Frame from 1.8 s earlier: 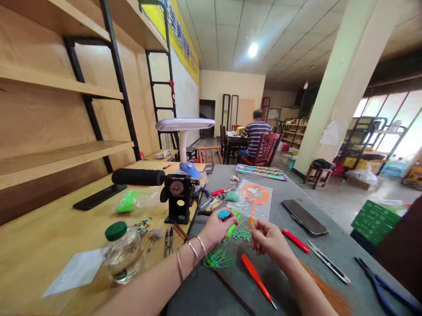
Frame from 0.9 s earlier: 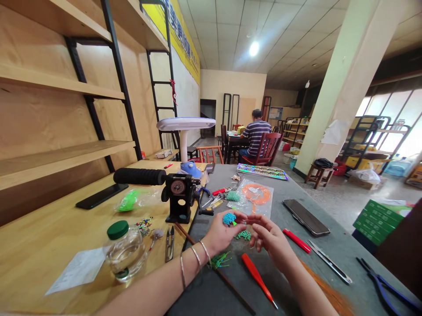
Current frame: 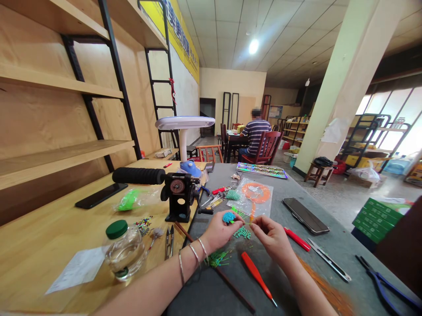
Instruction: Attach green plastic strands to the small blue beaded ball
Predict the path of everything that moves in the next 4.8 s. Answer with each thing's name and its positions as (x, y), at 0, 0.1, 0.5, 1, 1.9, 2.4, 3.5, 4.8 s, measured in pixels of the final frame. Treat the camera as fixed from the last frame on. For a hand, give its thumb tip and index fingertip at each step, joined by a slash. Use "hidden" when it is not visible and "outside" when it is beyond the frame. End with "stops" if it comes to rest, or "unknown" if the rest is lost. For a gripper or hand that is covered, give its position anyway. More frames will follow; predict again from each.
small blue beaded ball: (228, 218) (227, 216) (230, 222) (240, 241) (228, 219) (225, 217) (221, 213) (222, 213)
orange-handled awl: (256, 275) (256, 275) (256, 275) (256, 275) (256, 275) (256, 275) (257, 222) (249, 224)
left hand: (244, 223)/(244, 224) (242, 221)/(243, 224) (242, 222)/(243, 225) (244, 235)/(249, 234) (249, 227)/(244, 232) (244, 225)/(241, 228) (241, 217)/(237, 221) (241, 217)/(238, 222)
right hand: (250, 224)/(253, 230) (253, 221)/(256, 227) (247, 225)/(248, 231) (247, 228)/(246, 234) (243, 229)/(247, 235) (261, 236)/(265, 246) (256, 216)/(249, 211) (248, 224)/(243, 219)

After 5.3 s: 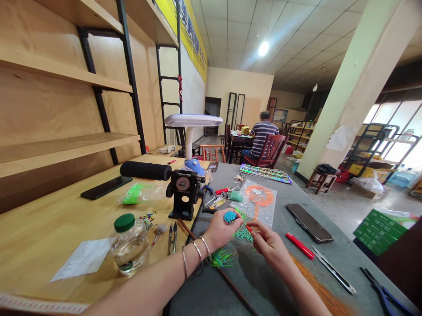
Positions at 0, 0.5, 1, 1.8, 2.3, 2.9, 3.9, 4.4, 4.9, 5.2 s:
small blue beaded ball: (229, 217) (229, 216) (234, 223) (237, 227) (238, 228) (232, 218) (237, 228) (252, 265) (254, 272) (253, 265)
orange-handled awl: (251, 230) (251, 229) (250, 229) (253, 237) (251, 236) (252, 231) (263, 244) (286, 290) (286, 294) (294, 297)
left hand: (243, 221)/(242, 224) (246, 223)/(242, 228) (243, 227)/(243, 228) (237, 232)/(238, 232) (238, 232)/(238, 229) (249, 225)/(241, 228) (253, 241)/(252, 237) (272, 283)/(274, 276) (265, 284)/(269, 282) (267, 280)/(267, 279)
right hand: (251, 230)/(245, 227) (253, 230)/(245, 225) (250, 232)/(245, 226) (252, 239)/(242, 233) (249, 236)/(243, 231) (250, 232)/(247, 235) (262, 246)/(257, 249) (278, 288)/(269, 284) (277, 292)/(268, 290) (282, 294)/(273, 292)

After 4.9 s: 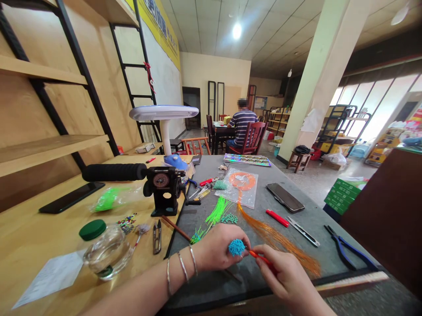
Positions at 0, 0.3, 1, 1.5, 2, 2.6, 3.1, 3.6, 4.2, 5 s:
small blue beaded ball: (237, 248) (236, 242) (230, 229) (227, 225) (224, 219) (226, 220) (229, 223) (233, 229) (233, 229) (230, 227)
orange-handled awl: (262, 259) (268, 259) (255, 250) (257, 265) stops
blue-handled pliers: (344, 246) (344, 246) (344, 246) (341, 244) (293, 242) (259, 250) (262, 248) (258, 241) (272, 260) (337, 246)
left hand: (247, 255)/(251, 252) (248, 251)/(249, 251) (246, 238)/(245, 242) (246, 235)/(243, 238) (246, 228)/(242, 232) (246, 230)/(243, 233) (247, 237)/(246, 237) (244, 241)/(246, 243) (258, 239)/(254, 238) (248, 240)/(247, 244)
right hand: (257, 259)/(251, 260) (261, 259)/(255, 260) (256, 251)/(251, 247) (337, 244)/(345, 241) (288, 251)/(286, 236) (262, 263)/(255, 245) (261, 257)/(255, 250) (256, 250)/(253, 245) (268, 272)/(259, 256) (304, 232)/(303, 230)

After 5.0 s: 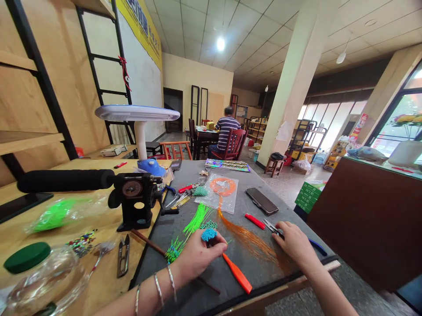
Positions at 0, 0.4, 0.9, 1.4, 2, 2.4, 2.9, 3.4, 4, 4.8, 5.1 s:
small blue beaded ball: (209, 234) (209, 231) (210, 232) (211, 235) (208, 231) (205, 226) (208, 232) stops
silver thread snips: (274, 229) (277, 226) (230, 248) (236, 244) (275, 230) (283, 238) stops
red lighter: (255, 221) (255, 221) (255, 221) (255, 221) (255, 221) (249, 211) (231, 237) (229, 237) (229, 237) (230, 235) (238, 225)
left hand: (227, 246)/(226, 250) (227, 241)/(224, 245) (230, 242)/(225, 246) (230, 243)/(228, 247) (223, 235)/(223, 239) (217, 228)/(218, 232) (218, 230)/(220, 233) stops
right hand: (278, 232)/(277, 231) (274, 229)/(275, 230) (232, 251)/(229, 258) (237, 247)/(236, 258) (274, 229)/(277, 233) (252, 213)/(249, 217) (232, 221)/(230, 243) (231, 225)/(227, 244) (231, 224)/(228, 245) (232, 222)/(228, 243) (245, 207)/(245, 221)

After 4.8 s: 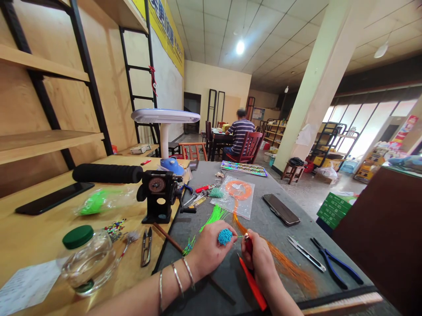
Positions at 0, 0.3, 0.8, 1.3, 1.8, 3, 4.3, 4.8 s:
small blue beaded ball: (225, 237) (223, 236) (221, 239) (218, 227) (220, 229) (218, 230) (220, 233) (221, 234)
red lighter: (248, 243) (255, 233) (263, 223) (272, 228) stops
left hand: (236, 237)/(237, 240) (236, 238)/(237, 241) (236, 240)/(237, 243) (236, 236)/(232, 228) (235, 241)/(233, 231) (237, 236)/(235, 238) (238, 239)/(233, 241) (234, 245)/(234, 242)
right hand: (248, 229)/(244, 251) (263, 214)/(262, 229) (265, 221)/(268, 229) (247, 238)/(239, 227) (240, 238)/(237, 239) (239, 240)/(237, 243) (237, 240)/(233, 240) (240, 246)/(237, 246)

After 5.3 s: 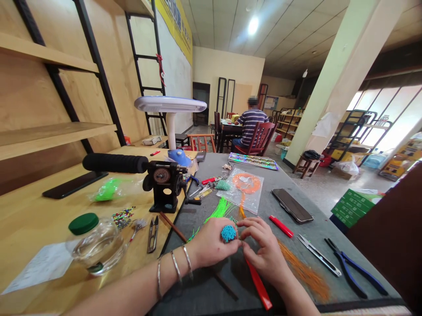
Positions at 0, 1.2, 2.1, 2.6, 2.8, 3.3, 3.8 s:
small blue beaded ball: (228, 233) (208, 254) (212, 278) (211, 253) (245, 249) (252, 246) (253, 249)
orange-handled awl: (260, 285) (260, 285) (259, 277) (259, 273) (272, 266) (299, 236) (292, 249)
left hand: (241, 241)/(237, 245) (211, 256)/(215, 257) (213, 277)/(224, 275) (212, 253)/(220, 253) (242, 251)/(246, 252) (247, 249)/(251, 247) (248, 254)/(255, 251)
right hand: (246, 243)/(241, 243) (242, 258)/(235, 263) (231, 277)/(235, 287) (257, 273)/(256, 271) (273, 266)/(270, 256) (298, 235)/(297, 233) (282, 243)/(278, 242)

